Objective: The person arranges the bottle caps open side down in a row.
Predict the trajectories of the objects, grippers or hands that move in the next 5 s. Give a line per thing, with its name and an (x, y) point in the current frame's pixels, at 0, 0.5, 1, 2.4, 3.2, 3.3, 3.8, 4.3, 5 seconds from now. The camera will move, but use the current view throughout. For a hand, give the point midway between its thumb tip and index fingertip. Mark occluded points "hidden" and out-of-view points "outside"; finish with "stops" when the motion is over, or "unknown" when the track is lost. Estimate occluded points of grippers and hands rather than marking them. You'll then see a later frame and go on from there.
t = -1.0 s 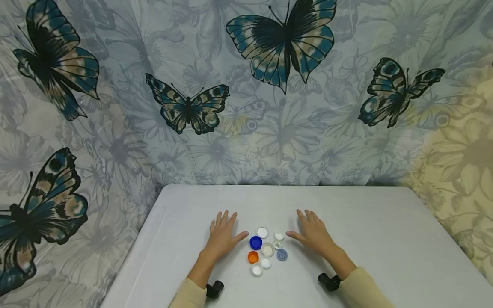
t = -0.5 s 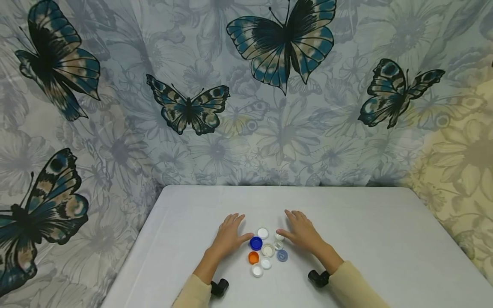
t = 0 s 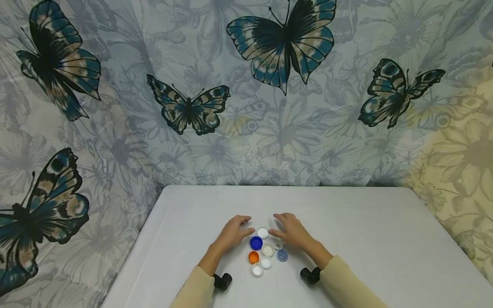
large white bottle cap: (263, 234) (263, 234) (263, 232) (247, 221) (241, 220) stops
left hand: (259, 225) (264, 228) (265, 232) (251, 223) (243, 219) (243, 218) stops
right hand: (278, 225) (272, 232) (273, 234) (257, 222) (250, 219) (250, 218) (250, 216) (248, 216) (247, 218)

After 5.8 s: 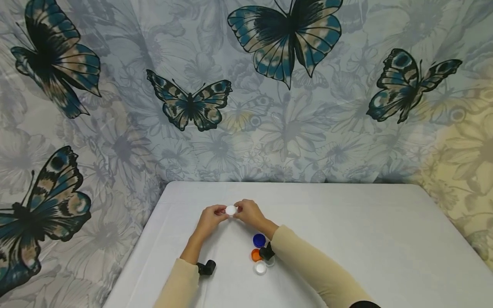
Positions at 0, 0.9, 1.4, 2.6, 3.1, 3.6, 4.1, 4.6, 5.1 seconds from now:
dark blue bottle cap: (259, 240) (259, 240) (259, 240) (259, 240) (259, 240) (259, 240) (259, 240) (258, 238) (251, 227)
left hand: (234, 213) (226, 214) (223, 210) (252, 225) (259, 234) (262, 240) (263, 243) (262, 240) (256, 228)
right hand: (240, 213) (234, 215) (237, 210) (263, 225) (267, 238) (267, 244) (267, 244) (265, 241) (259, 229)

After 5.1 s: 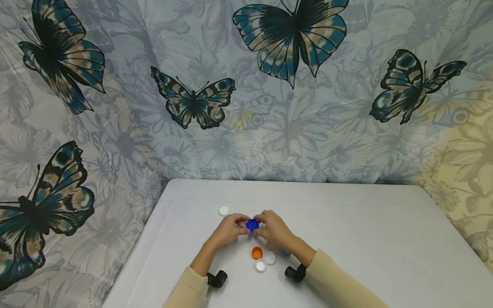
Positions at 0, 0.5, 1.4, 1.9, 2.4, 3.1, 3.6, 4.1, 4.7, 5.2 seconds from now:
dark blue bottle cap: (252, 225) (248, 220) (249, 215) (249, 214) (249, 214) (249, 215) (248, 217) (245, 210) (240, 208) (240, 211)
left hand: (257, 227) (253, 221) (252, 214) (252, 213) (251, 214) (252, 216) (252, 220) (249, 213) (244, 212) (243, 215)
right hand: (260, 227) (258, 221) (259, 216) (258, 215) (257, 217) (258, 217) (257, 218) (254, 212) (248, 212) (248, 214)

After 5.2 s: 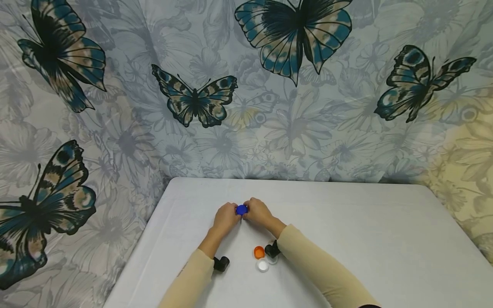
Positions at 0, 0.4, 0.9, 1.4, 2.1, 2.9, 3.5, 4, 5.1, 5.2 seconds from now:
small white printed bottle cap: hidden hidden hidden (285, 232) (285, 232) (285, 232) (286, 232) (285, 230) (272, 225) (272, 225)
left hand: (245, 214) (243, 214) (242, 212) (251, 214) (268, 225) (285, 232) (290, 233) (288, 231) (278, 228) (278, 227)
right hand: (250, 213) (248, 214) (249, 212) (258, 209) (275, 220) (298, 234) (297, 234) (294, 232) (282, 227) (281, 226)

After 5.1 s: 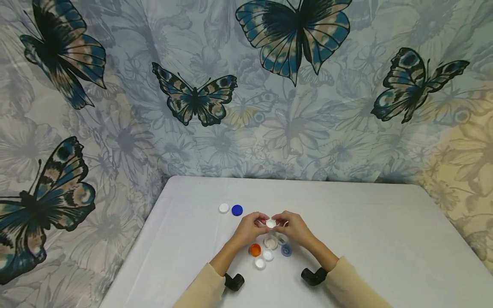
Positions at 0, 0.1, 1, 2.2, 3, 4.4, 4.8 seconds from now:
small white printed bottle cap: (270, 223) (270, 223) (265, 221) (264, 218) (264, 218) (250, 206) (247, 207)
left hand: (276, 226) (276, 226) (271, 224) (269, 220) (269, 217) (255, 209) (253, 211)
right hand: (280, 225) (279, 225) (275, 225) (274, 222) (273, 220) (258, 209) (256, 211)

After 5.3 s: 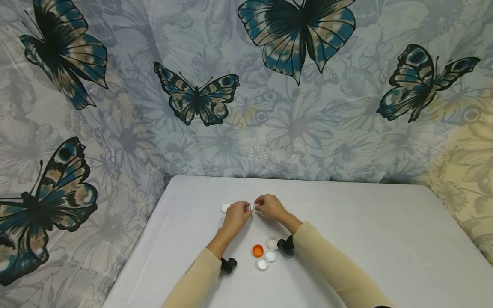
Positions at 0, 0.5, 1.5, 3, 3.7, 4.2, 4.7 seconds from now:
orange bottle cap: (258, 251) (258, 251) (258, 251) (261, 232) (264, 217) stops
left hand: (257, 210) (262, 223) (261, 251) (266, 233) (269, 218) stops
right hand: (262, 207) (266, 216) (269, 249) (271, 231) (273, 221) stops

